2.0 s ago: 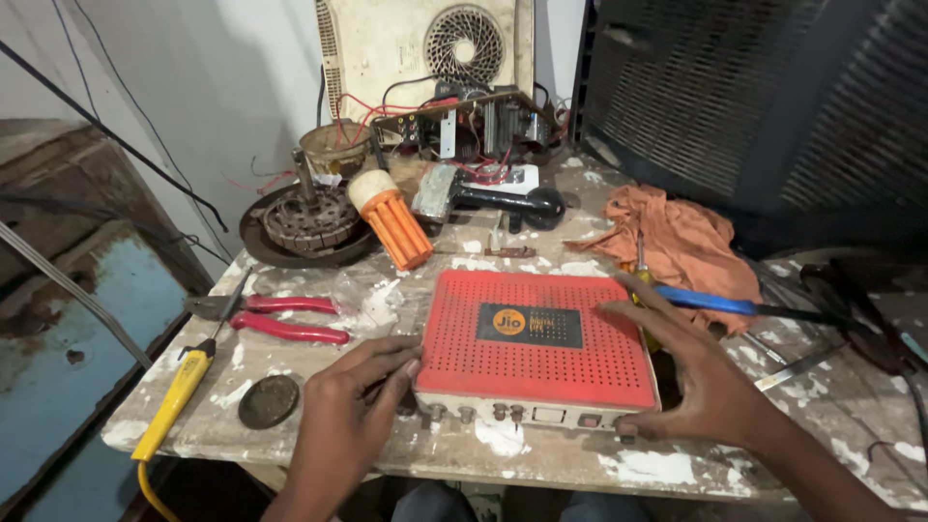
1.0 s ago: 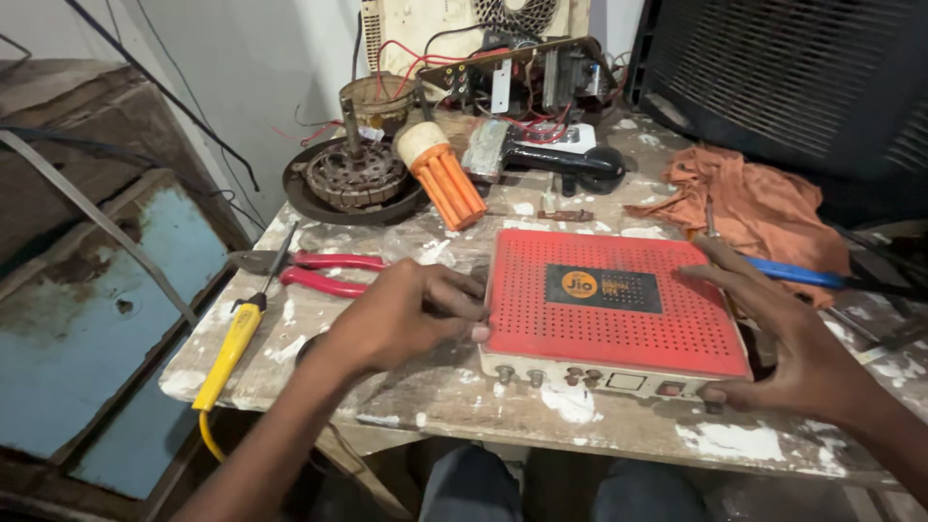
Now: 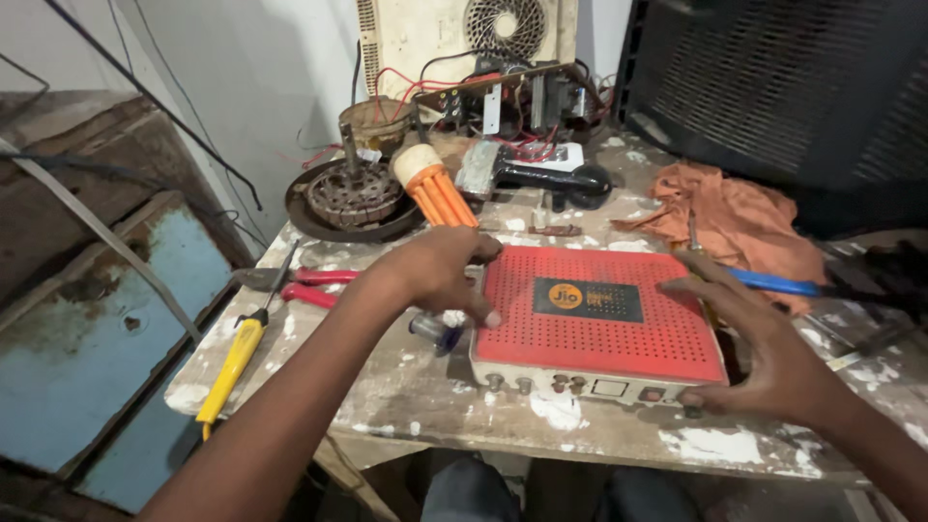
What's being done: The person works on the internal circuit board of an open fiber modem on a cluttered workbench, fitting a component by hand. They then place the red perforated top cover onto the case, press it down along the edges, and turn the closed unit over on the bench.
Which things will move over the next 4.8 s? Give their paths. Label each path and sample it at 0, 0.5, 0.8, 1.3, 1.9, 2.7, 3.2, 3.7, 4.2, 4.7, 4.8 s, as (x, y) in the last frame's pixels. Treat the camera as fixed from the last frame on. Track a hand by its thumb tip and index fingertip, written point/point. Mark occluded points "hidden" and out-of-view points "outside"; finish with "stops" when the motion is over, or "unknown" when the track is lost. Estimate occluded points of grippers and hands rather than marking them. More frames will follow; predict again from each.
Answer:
left hand: (486, 323)/(488, 264) (496, 318)/(498, 261) (497, 320)/(498, 263) (643, 243)/(619, 241) (677, 256)/(638, 241) (628, 254)/(605, 247) (558, 252)/(541, 245) (566, 252)/(554, 236) (561, 407)/(578, 326) (531, 404)/(546, 348) (530, 401)/(542, 348)
right hand: (677, 401)/(663, 287) (686, 405)/(672, 284) (698, 398)/(670, 282) (691, 401)/(678, 280) (693, 390)/(684, 282) (692, 393)/(685, 286) (701, 396)/(681, 286) (691, 395)/(681, 286) (699, 400)/(689, 306) (647, 410)/(653, 364) (643, 407)/(650, 361)

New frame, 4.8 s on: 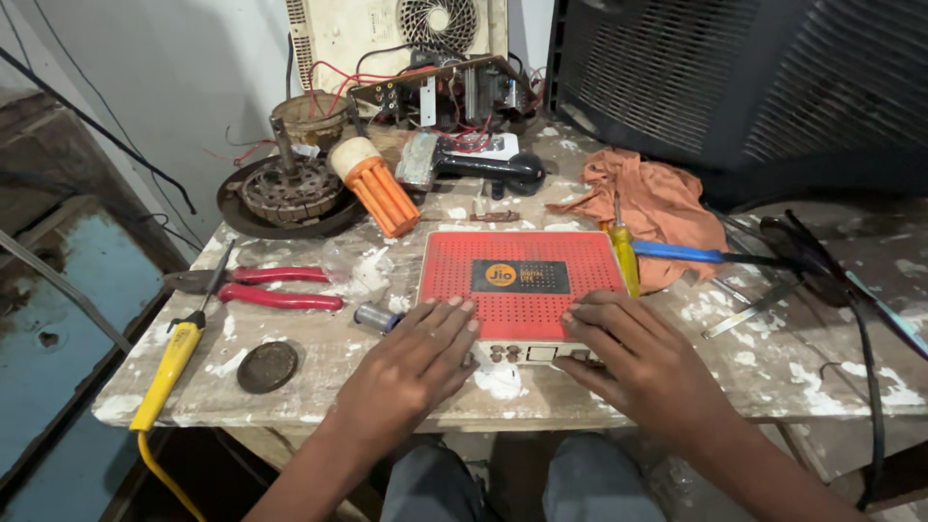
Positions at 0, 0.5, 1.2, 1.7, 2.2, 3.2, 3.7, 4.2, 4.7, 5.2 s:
red and white Jio modem: (523, 293) (524, 301) (534, 303) (537, 307) (531, 301) (531, 307) (532, 273) (584, 153) (876, 55) (761, 91)
left hand: (467, 372)/(474, 320) (465, 375)/(474, 327) (476, 381)/(466, 320) (475, 383)/(468, 326) (476, 374)/(466, 319) (478, 372)/(467, 316) (459, 297)/(442, 245) (558, 242)/(578, 87) (644, 133)/outside (640, 158)/(620, 2)
right hand: (566, 366)/(569, 324) (565, 370)/(568, 332) (592, 370)/(583, 339) (599, 363)/(592, 345) (584, 375)/(584, 326) (573, 385)/(586, 315) (613, 322)/(631, 260) (673, 223)/(724, 100) outside outside

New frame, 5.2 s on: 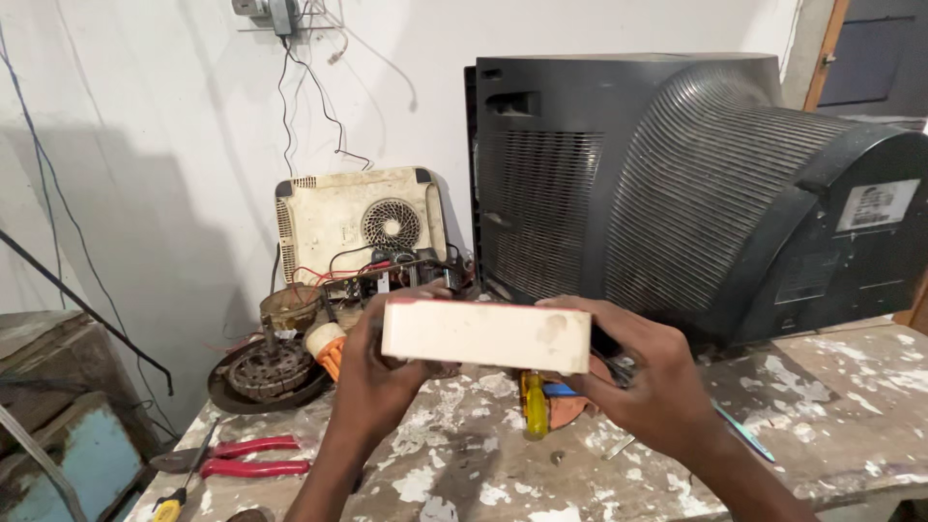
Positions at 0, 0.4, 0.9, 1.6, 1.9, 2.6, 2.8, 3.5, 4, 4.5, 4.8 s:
red and white Jio modem: (486, 334) (502, 316) (542, 317) (520, 322) (515, 333) (504, 357) (495, 363) (478, 340) (481, 349) (473, 367) (471, 379)
left hand: (452, 360)/(433, 299) (484, 353)/(503, 279) (463, 357)/(465, 295) (450, 356)/(446, 293) (443, 364)/(433, 318) (424, 359)/(420, 332) (386, 338)/(400, 357) (352, 309)/(385, 346) (368, 334)/(408, 350) (378, 358)/(415, 395) (376, 363)/(405, 402)
right hand: (557, 370)/(555, 302) (541, 363)/(524, 294) (616, 346)/(609, 255) (613, 333)/(607, 283) (566, 404)/(600, 291) (637, 292)/(596, 318) (626, 295)/(585, 325) (599, 295)/(565, 324) (577, 296)/(561, 355) (563, 323)/(547, 370) (540, 332)/(540, 342)

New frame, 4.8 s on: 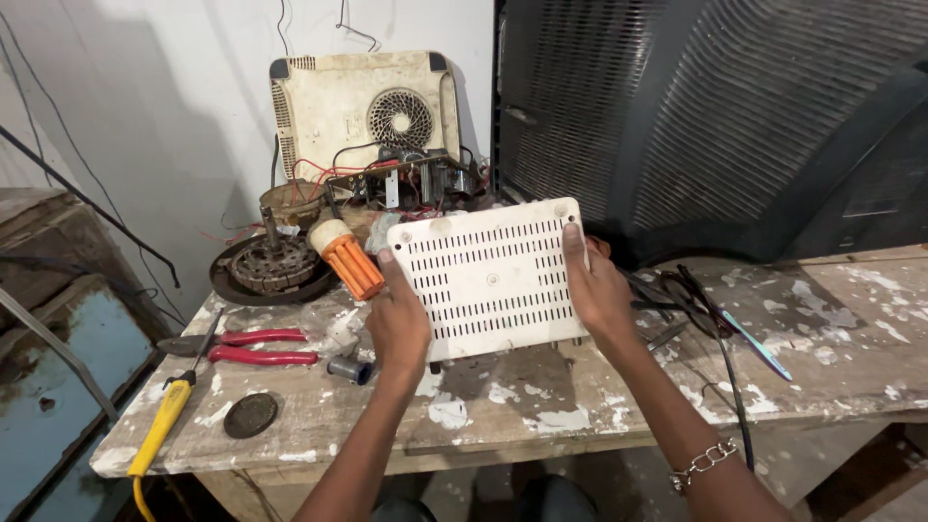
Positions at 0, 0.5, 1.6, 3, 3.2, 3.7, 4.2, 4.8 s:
red and white Jio modem: (490, 280) (503, 280) (468, 328) (470, 344) stops
left hand: (387, 255)/(417, 300) (435, 276)/(424, 273) (391, 355)/(394, 279) (421, 410)/(408, 302) (436, 400)/(423, 303) (434, 387)/(423, 307) (420, 349)/(415, 302) (434, 340)/(421, 267)
right hand: (575, 231)/(567, 246) (561, 283)/(553, 283) (540, 349)/(524, 301) (547, 332)/(528, 299) (548, 326)/(534, 297) (556, 341)/(533, 314) (551, 342)/(540, 320) (535, 296)/(532, 260)

